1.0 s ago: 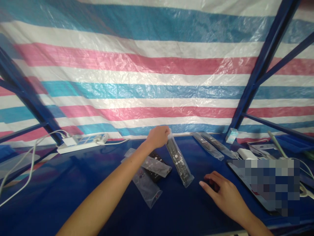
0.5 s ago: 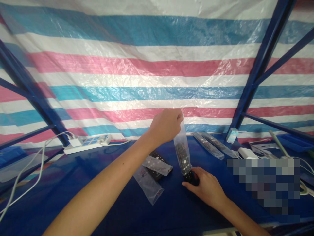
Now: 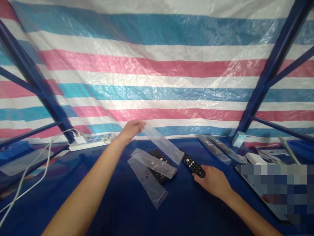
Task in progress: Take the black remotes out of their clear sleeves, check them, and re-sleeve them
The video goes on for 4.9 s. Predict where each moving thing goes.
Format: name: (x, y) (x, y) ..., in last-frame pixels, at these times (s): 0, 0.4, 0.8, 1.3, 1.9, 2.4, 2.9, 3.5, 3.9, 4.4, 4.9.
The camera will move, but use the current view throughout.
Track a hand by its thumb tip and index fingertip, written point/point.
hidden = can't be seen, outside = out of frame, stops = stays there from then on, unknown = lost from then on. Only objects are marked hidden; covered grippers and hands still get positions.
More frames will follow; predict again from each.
black remote: (192, 165) (177, 159) (180, 162) stops
clear plastic sleeve: (162, 142) (161, 158) (163, 156) stops
black remote: (214, 150) (214, 150) (209, 145) (199, 153) (196, 161) (193, 161) (195, 161) (200, 160) (201, 151) (203, 161) (195, 156)
clear plastic sleeve: (214, 149) (214, 149) (208, 145) (198, 151) (195, 160) (192, 161) (194, 160) (199, 159) (198, 144) (192, 127) (175, 149)
left hand: (148, 121)/(144, 126) (146, 144)/(147, 147) (145, 146)/(144, 145) (166, 146)/(166, 146) (186, 144)/(184, 142) (181, 145)/(179, 143) (181, 146)/(179, 143) (182, 137)/(186, 135) (193, 118)/(193, 122) (184, 102)/(184, 106) (158, 134)/(156, 139)
right hand: (195, 173)/(201, 177) (182, 168)/(188, 169) (211, 151)/(217, 151) (204, 164)/(203, 169) (205, 164)/(208, 174) (203, 166)/(207, 176) (210, 163)/(213, 174) (213, 163)/(215, 174) (207, 166)/(209, 167) (202, 173)/(206, 174) (200, 166)/(205, 170)

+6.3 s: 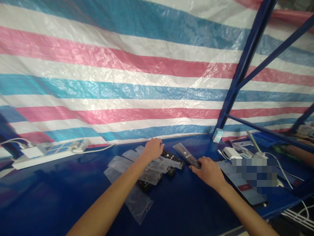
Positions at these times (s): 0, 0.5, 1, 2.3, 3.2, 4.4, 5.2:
black remote: (189, 157) (190, 160) (190, 161) (194, 152) (190, 153) (226, 187) (218, 196)
clear plastic sleeve: (187, 156) (190, 160) (189, 160) (180, 116) (174, 156) (191, 148) (188, 150)
left hand: (163, 144)/(162, 144) (179, 145)/(177, 143) (179, 145)/(176, 142) (171, 92)/(172, 97) (175, 144)/(171, 145) (191, 165)/(193, 168) (191, 169)/(192, 171)
right hand: (191, 165)/(198, 166) (196, 157)/(198, 165) (196, 157)/(197, 166) (196, 164)/(200, 168) (191, 160)/(197, 160) (235, 204)/(242, 206) (224, 208)/(230, 212)

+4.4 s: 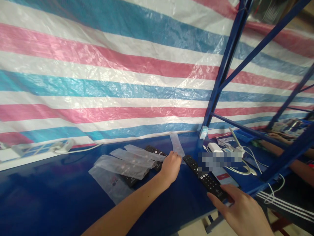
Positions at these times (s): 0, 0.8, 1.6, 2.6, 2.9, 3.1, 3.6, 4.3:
black remote: (205, 178) (198, 186) (197, 185) (191, 178) (185, 164) (181, 158) (181, 160) (189, 143)
clear plastic sleeve: (177, 145) (174, 147) (177, 147) (174, 149) (178, 154) (181, 158) (181, 161) (188, 142)
left hand: (177, 160)/(178, 163) (177, 164)/(178, 165) (180, 167)/(182, 167) (181, 168)/(184, 168) (187, 179)/(191, 176) (191, 184)/(196, 181) (164, 155)/(161, 156) (163, 157)/(160, 158)
right hand: (210, 190)/(216, 192) (201, 195)/(207, 199) (197, 191)/(203, 196) (193, 187)/(196, 182) (194, 174)/(200, 183) (200, 173)/(196, 176) (184, 167)/(193, 169) (190, 145)/(196, 146)

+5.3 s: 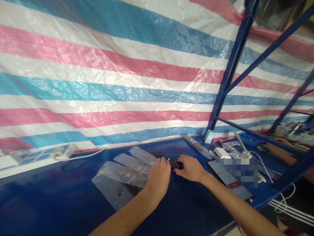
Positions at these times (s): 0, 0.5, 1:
black remote: (168, 161) (200, 177) (204, 209)
clear plastic sleeve: (146, 157) (174, 159) (174, 159)
left hand: (165, 168)/(167, 166) (172, 177)/(175, 178) (173, 176)/(175, 179)
right hand: (176, 170)/(179, 167) (208, 188)/(216, 194) (219, 233)/(220, 229)

